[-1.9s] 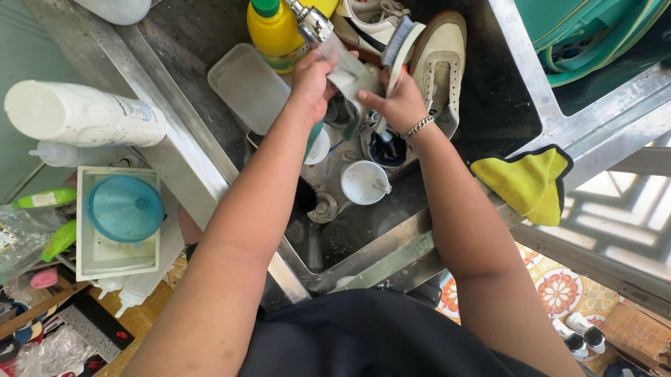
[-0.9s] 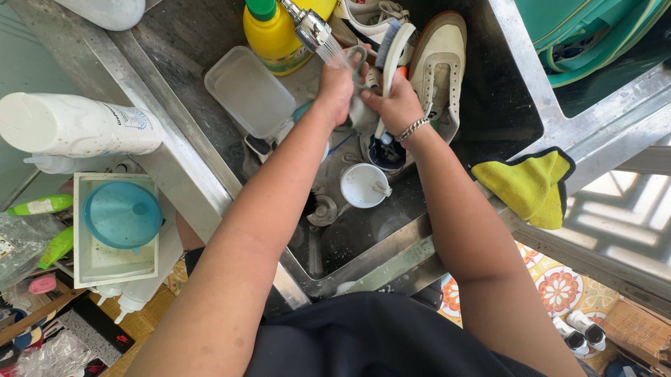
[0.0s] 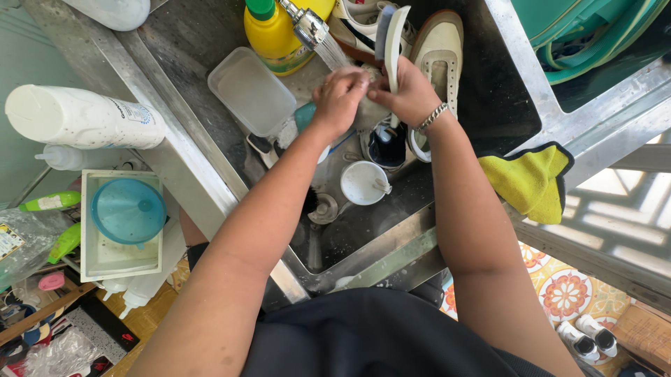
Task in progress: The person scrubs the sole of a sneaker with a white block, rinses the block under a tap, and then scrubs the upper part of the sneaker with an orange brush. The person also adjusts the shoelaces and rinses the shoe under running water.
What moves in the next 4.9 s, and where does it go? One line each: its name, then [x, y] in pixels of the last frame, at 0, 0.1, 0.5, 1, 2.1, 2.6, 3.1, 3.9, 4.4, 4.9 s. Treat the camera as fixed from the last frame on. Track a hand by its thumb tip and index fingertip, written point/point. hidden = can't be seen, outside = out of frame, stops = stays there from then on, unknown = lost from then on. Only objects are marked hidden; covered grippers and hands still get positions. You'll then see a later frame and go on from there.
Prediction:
grey and teal insole: [367, 98] [367, 100] [343, 87] [344, 93] [355, 99] [349, 91] [358, 73] [345, 82] [345, 68] [346, 65]
white scrub brush with blue bristles: [393, 48] [404, 38] [391, 44] [391, 46] [384, 54] hidden hidden hidden hidden hidden
left hand: [367, 78]/[368, 74] [366, 88]/[353, 86] [330, 70]/[337, 80] [331, 62]/[341, 59] [342, 59]/[352, 66] [324, 56]/[340, 56] [359, 86]/[355, 75] [324, 75]/[354, 74] [315, 66]/[345, 66] [340, 62]/[349, 60]
right hand: [371, 95]/[378, 69] [373, 81]/[386, 64] [357, 86]/[373, 71] [356, 86]/[371, 69] [357, 93]/[359, 72] [355, 112]/[369, 61] [360, 60]/[354, 65] [357, 46]/[351, 69] [338, 60]/[336, 62] [351, 50]/[339, 47]

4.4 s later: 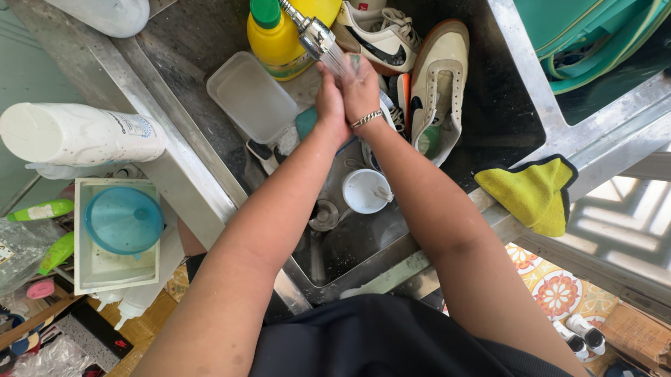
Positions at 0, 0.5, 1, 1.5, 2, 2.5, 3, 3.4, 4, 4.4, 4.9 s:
grey and teal insole: [349, 69] [350, 66] [352, 62] [353, 59] [365, 82] [374, 161] [369, 151] [426, 117] [460, 119] [460, 142] [414, 212]
cream sneaker without laces: [438, 90] [438, 90] [438, 90] [438, 90] [438, 90] [438, 90] [438, 90] [438, 90] [438, 90] [336, 221] [276, 351]
left hand: [318, 66]/[349, 66] [344, 64]/[354, 61] [342, 59]/[350, 56] [331, 60]/[352, 56] [337, 71]/[364, 68] [330, 120]/[331, 125] [350, 135]/[342, 115] [373, 114]/[359, 101] [430, 124]/[427, 105] [302, 231]/[298, 194] [284, 372]/[278, 347]
right hand: [342, 61]/[340, 62] [357, 51]/[344, 48] [353, 50]/[338, 44] [355, 55]/[347, 51] [361, 73]/[351, 73] [370, 161]/[383, 155] [373, 176]/[378, 146] [432, 122]/[426, 108] [533, 129]/[496, 94] [520, 129]/[492, 89] [430, 233]/[411, 190]

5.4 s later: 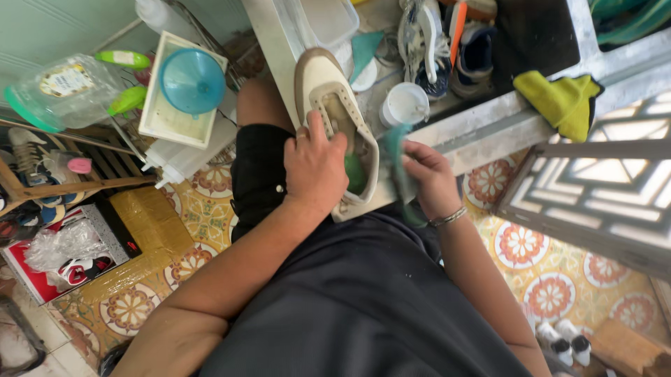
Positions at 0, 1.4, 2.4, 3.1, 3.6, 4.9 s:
cream sneaker without laces: [335, 128] [321, 117] [325, 124] [403, 63] [404, 28] outside
left hand: [336, 158]/[335, 149] [324, 120]/[323, 113] [336, 153]/[336, 144] [400, 47]/[398, 44] outside [406, 2]/outside
right hand: [403, 160]/[396, 145] [325, 132]/[328, 126] [357, 194]/[355, 189] [401, 42]/[396, 49] [401, 7]/[402, 9] outside

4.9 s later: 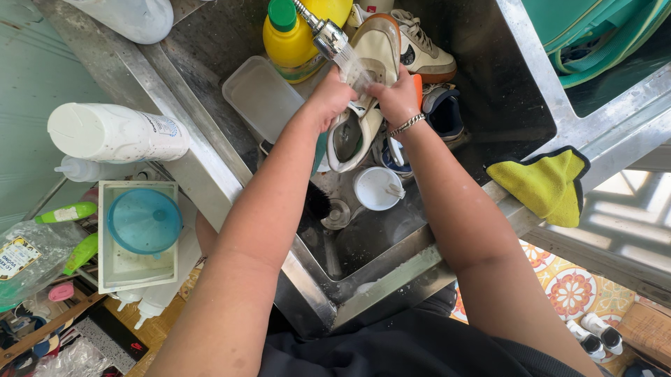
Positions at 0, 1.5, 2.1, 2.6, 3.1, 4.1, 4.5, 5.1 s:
cream sneaker without laces: [364, 92] [411, 55] [480, 55] [483, 69] [332, 168] [495, 281] [475, 271] [451, 259]
left hand: [358, 93]/[355, 66] [367, 80]/[361, 93] [360, 48]/[406, 49] [395, 85]/[403, 60] [341, 153]/[333, 136] [456, 305]/[467, 258] [459, 307]/[462, 258] [456, 288]/[460, 239]
right hand: [367, 89]/[381, 63] [411, 44]/[431, 40] [501, 40]/[525, 32] [481, 61]/[506, 52] [352, 201]/[375, 179] [504, 303]/[490, 292] [456, 223]/[460, 212] [473, 296]/[473, 288]

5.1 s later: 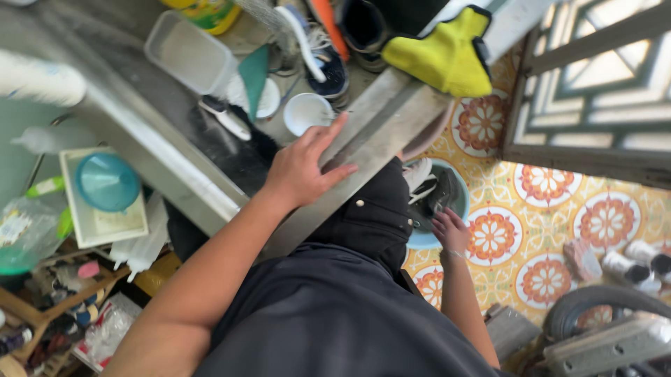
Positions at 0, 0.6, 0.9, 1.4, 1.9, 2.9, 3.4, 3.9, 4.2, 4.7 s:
cream laced sneaker with black swoosh: outside outside outside outside outside outside outside [215, 83] [218, 225] [222, 236]
beige flat shoelace: hidden hidden outside outside outside outside outside outside [214, 217] [228, 232]
left hand: [352, 170]/[344, 115] [195, 62]/[187, 43] outside outside outside/[198, 3] outside outside [170, 77]/[148, 32] [195, 250]/[183, 232] [200, 275]/[185, 267]
right hand: [444, 215]/[445, 208] [361, 121]/[356, 112] [285, 118]/[271, 108] [263, 20]/[266, 7] [262, 12]/outside [225, 14]/outside [214, 39]/outside [217, 188]/[220, 164] [252, 310]/[237, 292] [216, 266]/[208, 259]

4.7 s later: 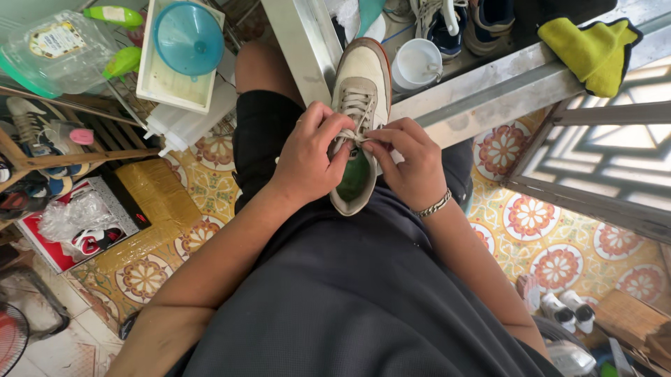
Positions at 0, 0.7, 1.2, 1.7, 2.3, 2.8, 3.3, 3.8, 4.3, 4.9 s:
cream laced sneaker with black swoosh: [358, 126] [362, 121] [365, 108] [367, 106] [369, 111] [365, 109] [355, 108] stops
beige flat shoelace: [353, 128] [373, 141] [360, 113] [364, 121] [427, 129] [364, 122] [346, 119] [323, 115] [319, 102] [354, 107]
left hand: [349, 143]/[350, 125] [349, 142]/[351, 129] [333, 203]/[308, 188] [357, 149]/[362, 102] [368, 149]/[366, 99] [355, 125]/[349, 123] [331, 110]/[320, 110] [281, 60]/[266, 76] [240, 74]/[251, 45] [340, 129]/[352, 66]
right hand: [367, 142]/[370, 129] [490, 148]/[496, 147] [368, 153]/[382, 104] [377, 133]/[382, 130] [517, 97]/[526, 104] [369, 157]/[396, 103] [377, 159]/[392, 102] [378, 159]/[394, 101] [374, 139]/[376, 99] [355, 119]/[357, 122]

